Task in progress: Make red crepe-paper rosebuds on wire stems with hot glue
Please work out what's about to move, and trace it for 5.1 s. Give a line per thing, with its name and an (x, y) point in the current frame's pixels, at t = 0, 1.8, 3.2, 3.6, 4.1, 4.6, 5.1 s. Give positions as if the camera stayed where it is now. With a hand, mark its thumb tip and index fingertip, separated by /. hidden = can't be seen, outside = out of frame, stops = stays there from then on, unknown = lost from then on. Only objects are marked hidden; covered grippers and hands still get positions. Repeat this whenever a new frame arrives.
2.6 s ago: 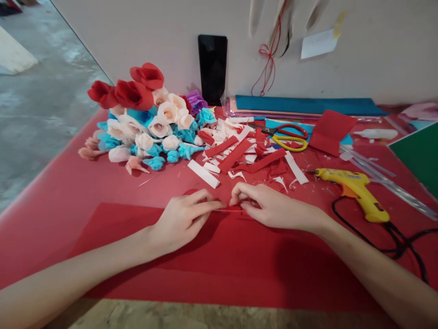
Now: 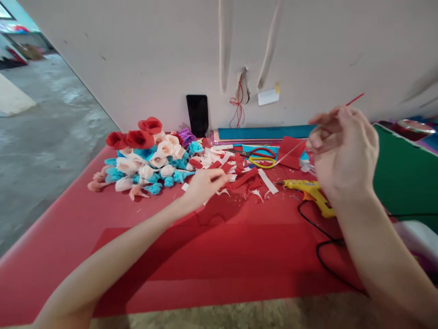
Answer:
thin wire stem with red-wrapped tip: (318, 131) (297, 161) (276, 174) (277, 175) (264, 238) (281, 241) (281, 245)
left hand: (231, 177)/(223, 191) (215, 164)/(221, 157) (239, 219)/(244, 219) (247, 225)/(251, 224) (246, 224)/(246, 224) stops
right hand: (333, 114)/(327, 122) (300, 159)/(300, 159) (278, 173)/(273, 176) (279, 175)/(273, 179) (252, 208)/(255, 216) (264, 213)/(268, 220) (264, 221)/(267, 226)

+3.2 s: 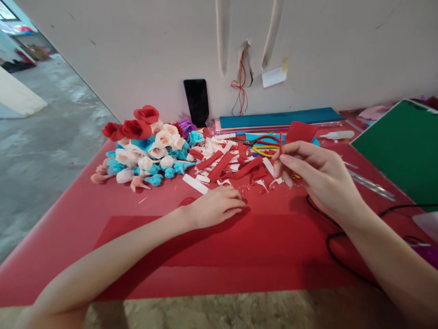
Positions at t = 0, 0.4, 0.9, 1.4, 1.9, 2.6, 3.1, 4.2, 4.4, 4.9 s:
thin wire stem with red-wrapped tip: (281, 157) (282, 159) (268, 229) (287, 233) (286, 236) (286, 236) (286, 235) (283, 232) stops
red crepe-paper petal: (218, 212) (218, 212) (218, 212) (218, 212) (218, 212) (218, 212) (218, 212) (218, 212) (218, 212) (254, 204)
left hand: (241, 210)/(247, 210) (250, 216)/(254, 215) (248, 215)/(249, 214) (248, 215)/(252, 213) (249, 214)/(248, 214) (250, 211)/(252, 212) stops
right hand: (283, 156)/(277, 161) (284, 159)/(277, 163) (255, 197)/(258, 206) (268, 203)/(272, 210) (268, 211)/(272, 217) stops

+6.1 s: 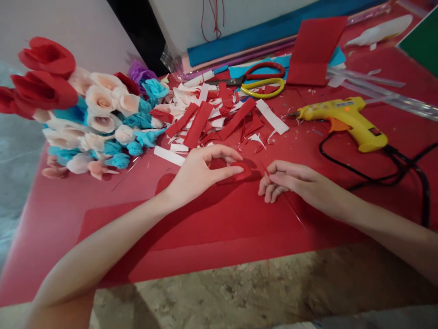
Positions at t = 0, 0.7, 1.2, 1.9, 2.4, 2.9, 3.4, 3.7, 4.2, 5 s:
thin wire stem with red-wrapped tip: (282, 194) (291, 163) hidden hidden (213, 141) (216, 147) hidden hidden hidden hidden
red crepe-paper petal: (238, 171) (216, 169) hidden (178, 137) (185, 142) (183, 146) (182, 154) (174, 155) (183, 153) hidden
left hand: (243, 169)/(240, 161) (231, 152)/(233, 163) unknown

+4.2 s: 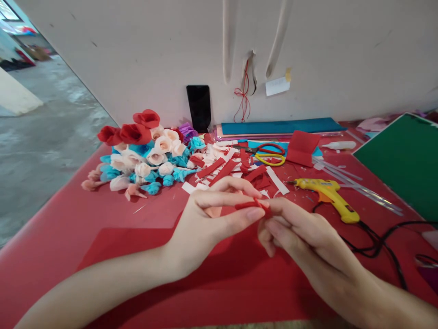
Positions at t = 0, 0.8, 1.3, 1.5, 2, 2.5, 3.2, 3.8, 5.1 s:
thin wire stem with red-wrapped tip: (266, 209) (243, 178) (247, 185) (252, 192) (255, 191) (266, 215) (265, 210) (261, 201) (263, 206)
red crepe-paper petal: (252, 206) (216, 166) (224, 177) (228, 181) (239, 188) (252, 207) (252, 204) (248, 198) (250, 203)
left hand: (260, 210)/(270, 206) (228, 167)/(231, 168) (239, 178)/(242, 179) (242, 183)/(243, 184) (252, 195)/(249, 197) (266, 214)/(255, 218) (263, 212)/(254, 216) (257, 203)/(261, 205) (260, 210)/(265, 207)
right hand: (271, 226)/(268, 239) (287, 194)/(288, 201) (287, 197)/(268, 180) (275, 212)/(278, 213) (323, 156)/(320, 167) (308, 154)/(307, 136) (294, 166)/(287, 167) (262, 212)/(257, 224) (258, 220)/(249, 223)

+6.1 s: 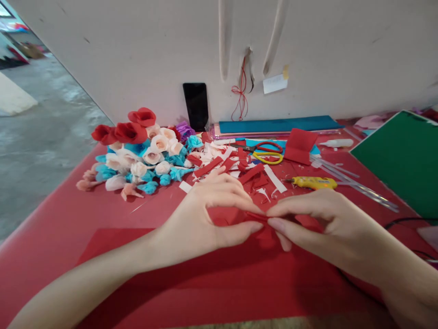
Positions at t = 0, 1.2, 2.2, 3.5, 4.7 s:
thin wire stem with red-wrapped tip: (277, 220) (277, 217) (279, 200) (267, 191) (255, 188)
red crepe-paper petal: (255, 217) (253, 213) (234, 185) (229, 184) (231, 188)
left hand: (262, 226)/(269, 219) (255, 217)/(265, 220) (236, 185)/(238, 195) (229, 185)/(238, 196) (232, 193)/(239, 202)
right hand: (273, 220)/(282, 243) (273, 220)/(270, 234) (303, 169)/(310, 178) unknown

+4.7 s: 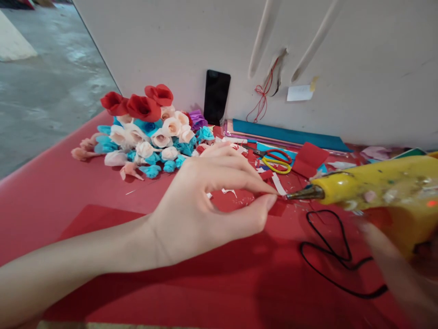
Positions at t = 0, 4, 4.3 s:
red crepe-paper petal: (268, 194) (259, 174) (261, 182)
left hand: (267, 199)/(277, 211) (250, 181)/(258, 184) (254, 182)/(259, 184)

